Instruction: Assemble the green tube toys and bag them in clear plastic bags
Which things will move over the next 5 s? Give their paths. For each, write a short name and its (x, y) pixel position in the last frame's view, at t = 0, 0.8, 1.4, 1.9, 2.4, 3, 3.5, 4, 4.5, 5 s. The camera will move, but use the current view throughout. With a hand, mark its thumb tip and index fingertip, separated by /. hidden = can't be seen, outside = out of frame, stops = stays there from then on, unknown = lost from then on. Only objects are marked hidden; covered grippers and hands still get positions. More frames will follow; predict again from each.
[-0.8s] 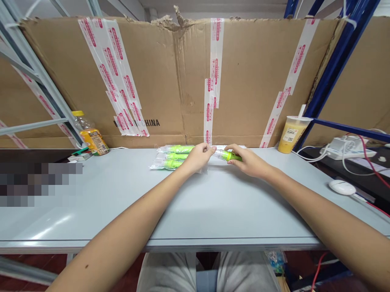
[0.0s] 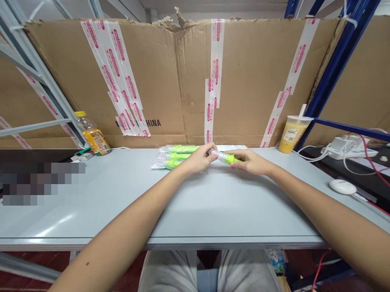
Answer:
green tube toy with clear cap: (232, 160) (230, 156) (230, 158) (235, 163) (240, 171) (238, 162) (234, 166) (234, 155) (234, 164) (234, 166)
left hand: (220, 156)/(217, 156) (219, 146)/(211, 159) (222, 149)/(214, 158) (226, 150)/(214, 160) (225, 159)/(217, 168) (226, 173)/(223, 168) (221, 164)/(225, 165) (220, 168)/(218, 165) (219, 164)/(221, 161) (220, 165)/(223, 163)
right hand: (231, 165)/(223, 157) (229, 159)/(228, 157) (226, 161)/(226, 162) (229, 158)/(233, 167) (228, 163)/(233, 172) (234, 166)/(234, 159) (234, 175)/(237, 176) (229, 159)/(230, 156) (231, 169)/(235, 170) (232, 177)/(238, 175)

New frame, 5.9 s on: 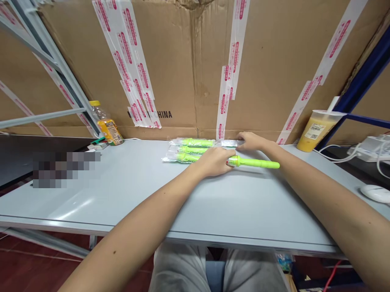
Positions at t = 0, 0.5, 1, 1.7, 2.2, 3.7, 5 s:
green tube toy with clear cap: (250, 162) (251, 161) (251, 146) (225, 121) (225, 122) (230, 119) (220, 140)
clear plastic bag with printed insert: (239, 144) (247, 150) (249, 150) (253, 151) (252, 154) (259, 152) (266, 150)
left hand: (231, 165)/(231, 163) (233, 164)/(234, 163) (242, 163)/(239, 159) (229, 141)/(224, 140) (231, 139)/(227, 140) (234, 140)/(231, 138) (212, 150)/(212, 138)
right hand: (237, 148)/(237, 140) (243, 154)/(242, 145) unknown

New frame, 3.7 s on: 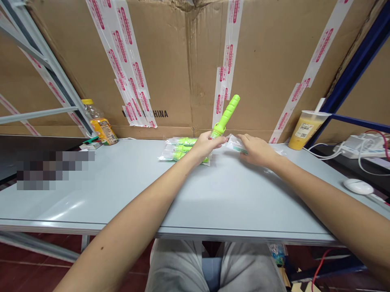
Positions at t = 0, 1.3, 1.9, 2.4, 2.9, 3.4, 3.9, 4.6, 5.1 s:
green tube toy with clear cap: (225, 118) (216, 139) (216, 140) (225, 145) (231, 147) (233, 148) (234, 149) stops
clear plastic bag with printed insert: (251, 149) (259, 148) (257, 149) (254, 150) (253, 150) (252, 150) (250, 150) (245, 149) (240, 149)
left hand: (229, 139)/(226, 137) (208, 149)/(208, 138) (213, 148)/(205, 139) (210, 147)/(212, 139) (215, 148)/(221, 140) (215, 147)/(224, 141) (212, 149)/(222, 141) (219, 150)/(223, 130) (224, 146)/(217, 133)
right hand: (242, 153)/(236, 137) (252, 152)/(245, 136) (249, 154)/(241, 139) (246, 155)/(238, 140) (244, 156)/(236, 141) (244, 157)/(235, 142) (244, 155)/(233, 142) (240, 155)/(231, 141) (239, 155)/(231, 140)

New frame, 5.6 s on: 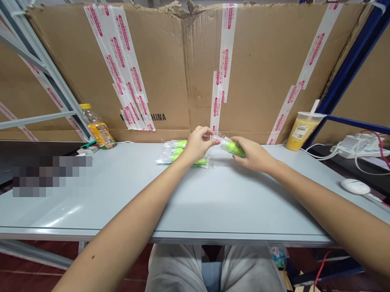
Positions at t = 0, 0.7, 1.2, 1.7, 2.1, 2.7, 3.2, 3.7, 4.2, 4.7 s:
green tube toy with clear cap: (236, 149) (236, 150) (238, 151) (239, 154) (246, 172) (242, 182) (240, 179) (241, 182) (238, 184) (234, 184)
clear plastic bag with printed insert: (238, 150) (238, 151) (239, 152) (240, 155) (247, 173) (244, 185) (243, 183) (243, 185) (239, 186) (235, 187)
left hand: (219, 141)/(215, 138) (219, 138)/(222, 140) (219, 143)/(219, 142) (223, 147)/(221, 146) (222, 150)/(221, 148) (223, 147)/(219, 146) (227, 145)/(226, 147) (227, 147)/(225, 147) (226, 146)/(223, 148) (226, 145)/(222, 147)
right hand: (236, 156)/(229, 140) (235, 156)/(229, 140) (234, 157)/(228, 141) (232, 159)/(226, 141) (225, 160)/(225, 148) (223, 155)/(226, 157) (228, 148)/(230, 151) (232, 144)/(236, 147) (232, 149)/(236, 151) (231, 151)/(236, 147)

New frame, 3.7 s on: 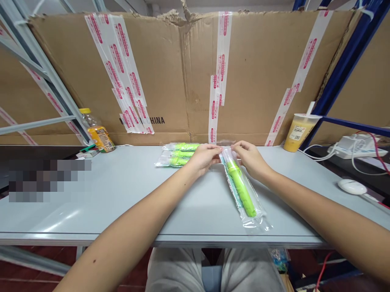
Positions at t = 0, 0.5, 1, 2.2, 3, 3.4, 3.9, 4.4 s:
clear plastic bag with printed insert: (241, 187) (238, 188) (234, 190) (237, 190) (238, 187) stops
left hand: (225, 149)/(223, 150) (224, 149)/(221, 150) (224, 147)/(220, 150) (226, 147)/(225, 146) (225, 146)/(228, 145) (227, 144)/(227, 141) (224, 149)/(228, 150) (222, 150)/(226, 153)

